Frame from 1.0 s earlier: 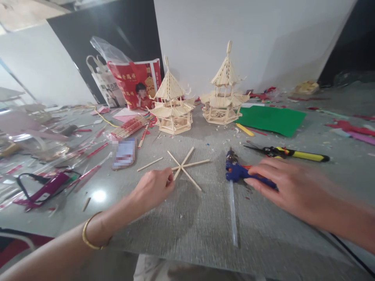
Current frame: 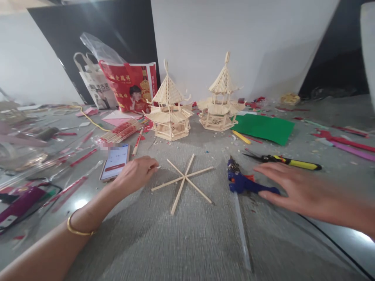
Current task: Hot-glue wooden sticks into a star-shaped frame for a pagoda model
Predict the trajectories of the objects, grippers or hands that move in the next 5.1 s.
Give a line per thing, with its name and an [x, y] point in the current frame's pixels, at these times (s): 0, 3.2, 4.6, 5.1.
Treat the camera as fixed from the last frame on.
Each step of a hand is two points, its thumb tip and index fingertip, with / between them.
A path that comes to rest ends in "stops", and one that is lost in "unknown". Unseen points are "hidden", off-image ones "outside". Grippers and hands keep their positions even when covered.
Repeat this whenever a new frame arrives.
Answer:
short wooden stick: [154, 169] hidden [167, 167] [176, 155]
blue hot glue gun: [246, 183] [246, 183] [246, 183] [239, 195]
left hand: [156, 167]/[158, 169] [173, 155]/[173, 158] [169, 166]/[170, 167] [174, 156]/[177, 158]

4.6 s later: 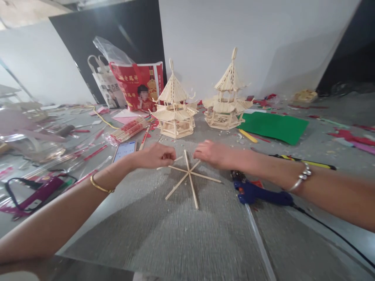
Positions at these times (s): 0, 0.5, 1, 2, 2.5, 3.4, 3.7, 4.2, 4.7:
short wooden stick: [170, 162] [179, 151] hidden hidden hidden hidden [181, 154] [185, 161] [173, 164]
blue hot glue gun: [255, 193] [241, 192] [252, 191] stops
yellow and black pliers: [290, 160] [290, 160] [290, 160] [290, 160] [290, 160] [290, 160] [290, 160] [287, 164] [272, 148]
left hand: [173, 162]/[173, 163] [178, 153]/[180, 154] [177, 165]/[180, 169] [176, 167]/[181, 171] [176, 168]/[181, 172] [176, 168]/[179, 173] [180, 153]/[179, 156] [191, 157]/[189, 158] [178, 159]/[177, 159]
right hand: [203, 157]/[199, 160] [232, 187]/[228, 189] [279, 223]/[256, 203] [308, 239]/[286, 215] [311, 241]/[289, 218] [315, 235]/[297, 216] [313, 161]/[311, 154] [295, 169]/[295, 172] [270, 158]/[260, 148]

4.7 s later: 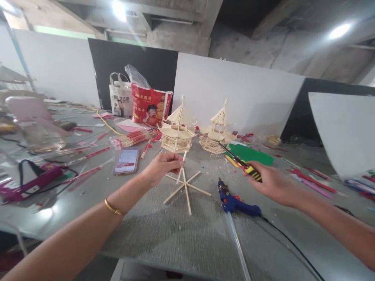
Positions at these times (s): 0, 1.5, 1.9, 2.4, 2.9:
short wooden stick: [181, 168] [181, 161] [176, 162] [170, 163] [186, 177]
yellow and black pliers: [250, 169] [213, 171] [211, 170] [223, 154] [259, 182]
left hand: [186, 164]/[183, 166] [177, 163]/[180, 165] [178, 161]/[178, 164] [175, 160]/[175, 161] [181, 174]/[184, 179]
right hand: [248, 176]/[241, 169] [215, 179]/[210, 171] [213, 179]/[207, 171] [222, 162]/[222, 161] [250, 186]/[259, 183]

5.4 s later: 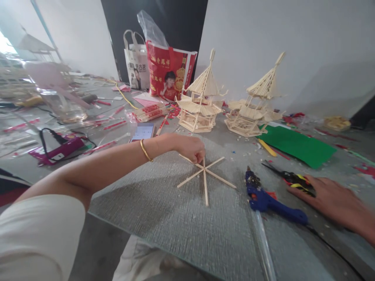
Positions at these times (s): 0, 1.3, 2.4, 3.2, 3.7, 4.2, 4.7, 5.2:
short wooden stick: [203, 162] [178, 154] [179, 156] [178, 157] [175, 151] stops
blue hot glue gun: [270, 203] [251, 171] [229, 166] [228, 165] [201, 153] [199, 153] [201, 154] [205, 155]
left hand: [194, 161]/[197, 167] [181, 150]/[182, 151] [182, 154]/[184, 155] [182, 154]/[183, 155] [177, 148]/[178, 151] stops
right hand: [290, 186]/[298, 182] [249, 177]/[240, 181] [224, 171]/[233, 185] [223, 172]/[232, 187] [198, 156]/[206, 171] [195, 156]/[204, 170] [198, 157]/[206, 172] [202, 160]/[213, 175]

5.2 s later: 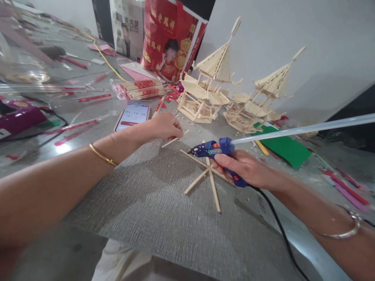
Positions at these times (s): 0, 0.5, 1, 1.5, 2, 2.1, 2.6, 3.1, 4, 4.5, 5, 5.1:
short wooden stick: [175, 139] [176, 139] [175, 140] [176, 139] [176, 139] [176, 139] [176, 138] [176, 139] [189, 145] [201, 154] [203, 158] [204, 158]
blue hot glue gun: [220, 151] [224, 153] [221, 153] [228, 157] [232, 159] [233, 160] [239, 162] [244, 166] [292, 177] [280, 186] [269, 194] [269, 194]
yellow and black pliers: hidden hidden hidden [299, 179] [299, 179] [299, 179] [299, 179] [299, 179] [299, 179] [299, 179] [312, 187] [313, 187]
left hand: [180, 137]/[178, 139] [180, 136]/[179, 139] [181, 137]/[180, 139] [181, 137]/[180, 138] [181, 137]/[179, 138] [181, 137]/[179, 138] [181, 137]/[180, 138] [182, 137]/[180, 138] [191, 143]/[190, 144] [199, 151]/[201, 156] [200, 154]/[202, 159] [201, 155]/[202, 160]
right hand: [215, 157]/[221, 173] [220, 159]/[226, 176] [217, 157]/[222, 174] [225, 161]/[232, 181] [229, 165]/[237, 184] [231, 166]/[238, 184] [235, 169]/[242, 187] [241, 173]/[246, 190] [285, 189]/[284, 186] unknown

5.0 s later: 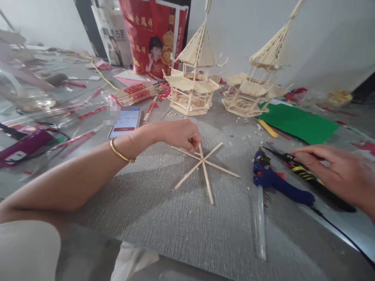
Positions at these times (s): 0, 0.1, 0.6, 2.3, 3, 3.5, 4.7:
short wooden stick: [194, 153] [194, 152] [197, 155] [193, 157] [195, 156] [192, 151] [186, 148]
yellow and black pliers: [304, 170] [306, 171] [307, 169] [289, 162] [292, 160] [305, 165] [330, 171]
left hand: [190, 149]/[194, 154] [191, 150]/[193, 154] [192, 153]/[194, 157] [189, 155]/[192, 160] [190, 153]/[193, 159] [188, 148]/[192, 150] [176, 144]/[179, 145]
right hand: [299, 155]/[292, 157] [298, 156]/[291, 158] [295, 160]/[288, 159] [289, 169]/[283, 165] [288, 166]/[281, 165] [300, 168]/[290, 162] [221, 170]/[219, 171]

